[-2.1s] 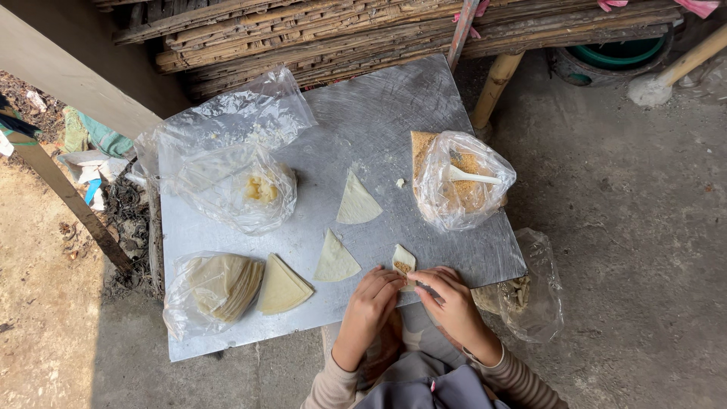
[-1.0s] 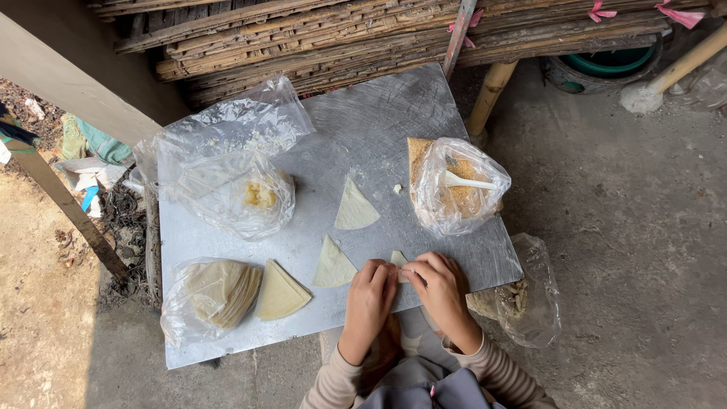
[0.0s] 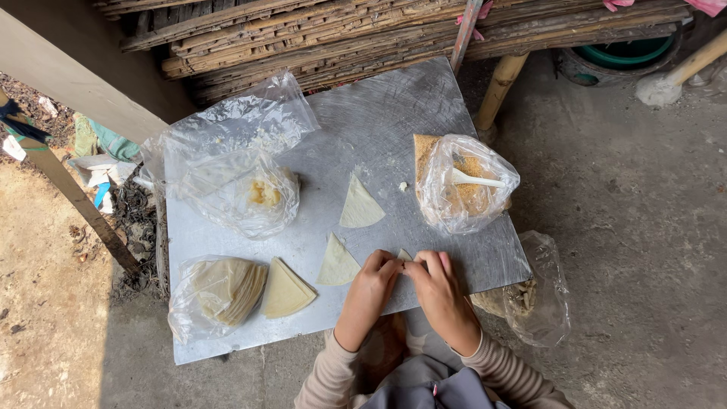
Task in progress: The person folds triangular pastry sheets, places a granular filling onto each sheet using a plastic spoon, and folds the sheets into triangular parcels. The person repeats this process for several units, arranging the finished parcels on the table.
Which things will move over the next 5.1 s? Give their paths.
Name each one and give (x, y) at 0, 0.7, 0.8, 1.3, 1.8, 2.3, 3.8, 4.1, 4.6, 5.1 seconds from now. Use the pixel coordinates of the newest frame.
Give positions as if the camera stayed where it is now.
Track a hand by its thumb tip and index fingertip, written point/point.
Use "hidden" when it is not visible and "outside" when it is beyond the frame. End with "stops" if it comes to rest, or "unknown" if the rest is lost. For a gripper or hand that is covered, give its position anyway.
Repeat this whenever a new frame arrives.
left hand: (398, 270)/(400, 263) (395, 268)/(396, 258) (395, 269)/(396, 258) (393, 278)/(393, 268) (391, 277)/(391, 262) (390, 275)/(390, 259) (354, 223)/(350, 218) (350, 230)/(344, 220) (347, 228)/(344, 225) (356, 197)/(354, 190)
right hand: (410, 275)/(405, 263) (403, 275)/(400, 259) (403, 274)/(400, 259) (403, 281)/(400, 267) (409, 276)/(398, 258) (410, 276)/(396, 252) (566, 281)/(578, 265) (530, 215)/(528, 202) (478, 189)/(484, 174) (464, 171)/(465, 170)

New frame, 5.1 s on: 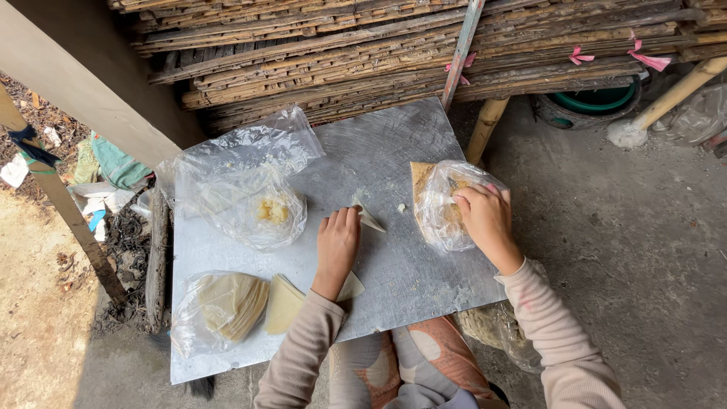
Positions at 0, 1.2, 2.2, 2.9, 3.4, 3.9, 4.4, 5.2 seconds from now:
triangular pastry sheet: (366, 217) (390, 284) (391, 293) (391, 293) (391, 293) (391, 293) (391, 293) (383, 290)
white plastic spoon: (452, 200) (485, 208) (490, 206) (485, 210) (405, 289) (406, 284) (464, 214) (468, 213)
left hand: (359, 217)/(357, 211) (375, 312)/(376, 291) (386, 317)/(382, 310) (380, 316)/(377, 310) (381, 319)/(368, 301) (377, 314)/(371, 305) (378, 312)/(373, 303) (387, 321)/(386, 310)
right hand: (457, 195)/(458, 195) (505, 208)/(506, 208) (503, 207)/(506, 206) (498, 209)/(500, 208) (420, 287)/(421, 281) (427, 298)/(430, 286) (468, 233)/(479, 212) (398, 315)/(396, 296)

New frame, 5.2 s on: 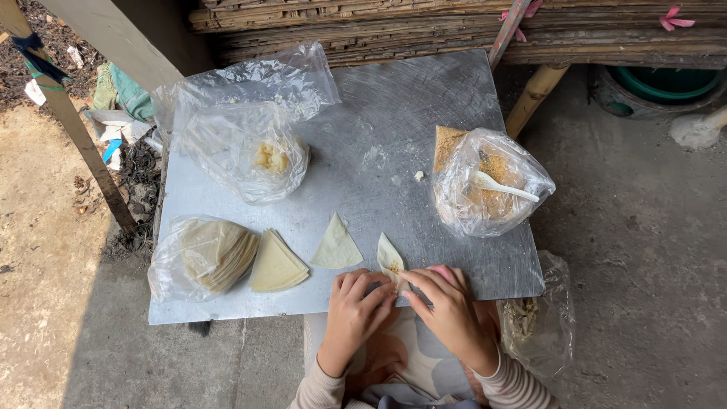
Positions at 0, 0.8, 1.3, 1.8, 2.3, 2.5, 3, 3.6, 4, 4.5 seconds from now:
triangular pastry sheet: (391, 262) (391, 265) (392, 258) (393, 254) (390, 252) (388, 252) (385, 248) (383, 243) (382, 241) (379, 236)
left hand: (391, 297)/(392, 284) (385, 277)/(383, 269) (387, 278)/(389, 272) (382, 271)/(387, 263) (386, 267)/(385, 259) (384, 267)/(383, 262) (377, 266)/(381, 253) (375, 263)/(380, 245) (373, 262)/(379, 241) (368, 263)/(381, 235)
right hand: (404, 292)/(405, 271) (397, 272)/(401, 267) (401, 272)/(402, 269) (400, 270)/(401, 264) (398, 265)/(393, 256) (395, 269)/(392, 253) (387, 264)/(387, 251) (391, 254)/(387, 241) (391, 247)/(387, 235) (400, 248)/(390, 225)

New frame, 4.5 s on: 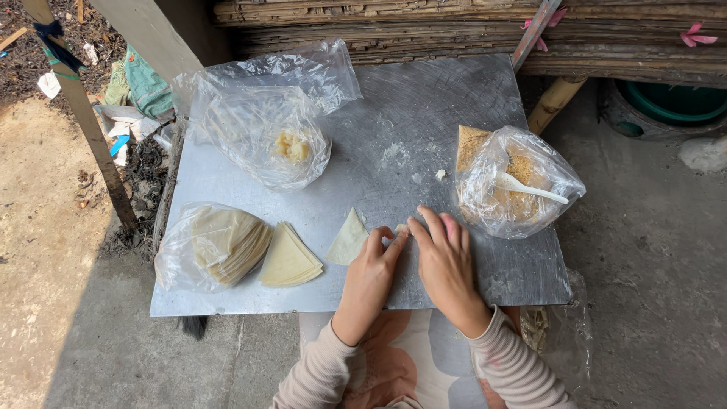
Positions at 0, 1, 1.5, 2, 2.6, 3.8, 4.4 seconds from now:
triangular pastry sheet: (401, 229) (606, 298) hidden hidden hidden hidden hidden
triangular pastry sheet: (349, 240) (358, 242) (400, 257) (420, 264) (418, 271) stops
white plastic spoon: (527, 189) (527, 189) (527, 189) (529, 181) (530, 164) hidden hidden
clear plastic bag of granular filling: (515, 182) (515, 182) (515, 182) (515, 182) (506, 177) (457, 142) (477, 141)
left hand: (389, 257)/(404, 228) (349, 274)/(349, 260) (397, 286)/(394, 279) (420, 293)/(419, 274) (486, 141)/(468, 123) (432, 91)/(429, 90) (453, 95)/(447, 89)
right hand: (422, 243)/(414, 217) (601, 304)/(613, 296) (585, 308)/(601, 291) (558, 193)/(558, 180) (561, 160)/(549, 154) (504, 150)/(503, 141) (545, 147)/(547, 141)

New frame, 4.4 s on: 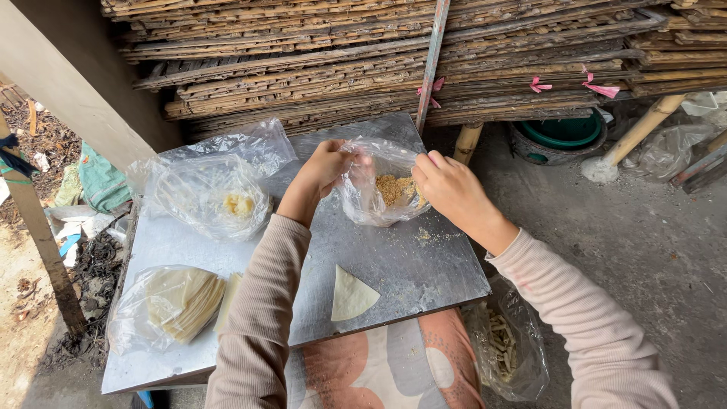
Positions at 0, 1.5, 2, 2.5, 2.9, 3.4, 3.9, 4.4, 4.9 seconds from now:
white plastic spoon: hidden (408, 199) (411, 213) (417, 212) (378, 294) (367, 314) (427, 224) (414, 245) (404, 253)
clear plastic bag of granular filling: (385, 184) (386, 204) stops
left hand: (357, 152)/(355, 148) (366, 302)/(364, 279) (337, 323)/(333, 311) (336, 324)/(332, 318) (341, 335)/(334, 321) (334, 331)/(328, 326) (337, 339)/(329, 325) (330, 333)/(327, 325) (328, 326)/(323, 320)
right hand: (425, 180)/(424, 175) (430, 202)/(422, 195) (438, 221)/(433, 214) (444, 223)/(437, 215) (412, 305)/(403, 297) (390, 344)/(383, 333) (449, 247)/(444, 238) (417, 270)/(415, 242) (398, 299)/(400, 286)

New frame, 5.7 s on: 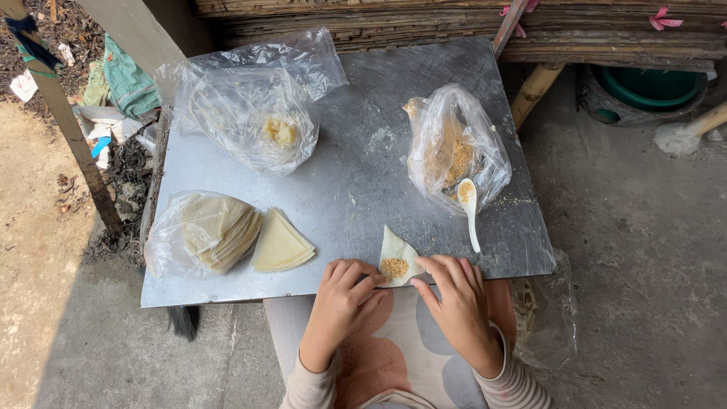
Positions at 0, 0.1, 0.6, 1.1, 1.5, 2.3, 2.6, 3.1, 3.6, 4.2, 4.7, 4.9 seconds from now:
triangular pastry sheet: (398, 260) (397, 260) (396, 262) (399, 261) (397, 259) (398, 260) (400, 257) (401, 258) (399, 255) (394, 254) (391, 246) (390, 248)
left hand: (384, 293)/(380, 282) (385, 292)/(380, 283) (380, 287)/(384, 273) (398, 292)/(396, 278) (390, 291)/(390, 278) (392, 285)/(391, 273) (388, 278)/(393, 267) (395, 264)/(395, 258) (393, 261)/(393, 257) (387, 256)/(388, 249) (387, 252)/(389, 244) (389, 252)/(389, 243)
right hand: (415, 280)/(421, 258) (419, 274)/(421, 257) (420, 280)/(413, 267) (415, 282)/(415, 263) (401, 298)/(406, 270) (406, 276)/(405, 266) (405, 270)/(404, 261) (407, 271)/(402, 261) (399, 263)/(401, 259) (395, 264)/(399, 252) (401, 249)/(399, 245) (398, 248)/(398, 241)

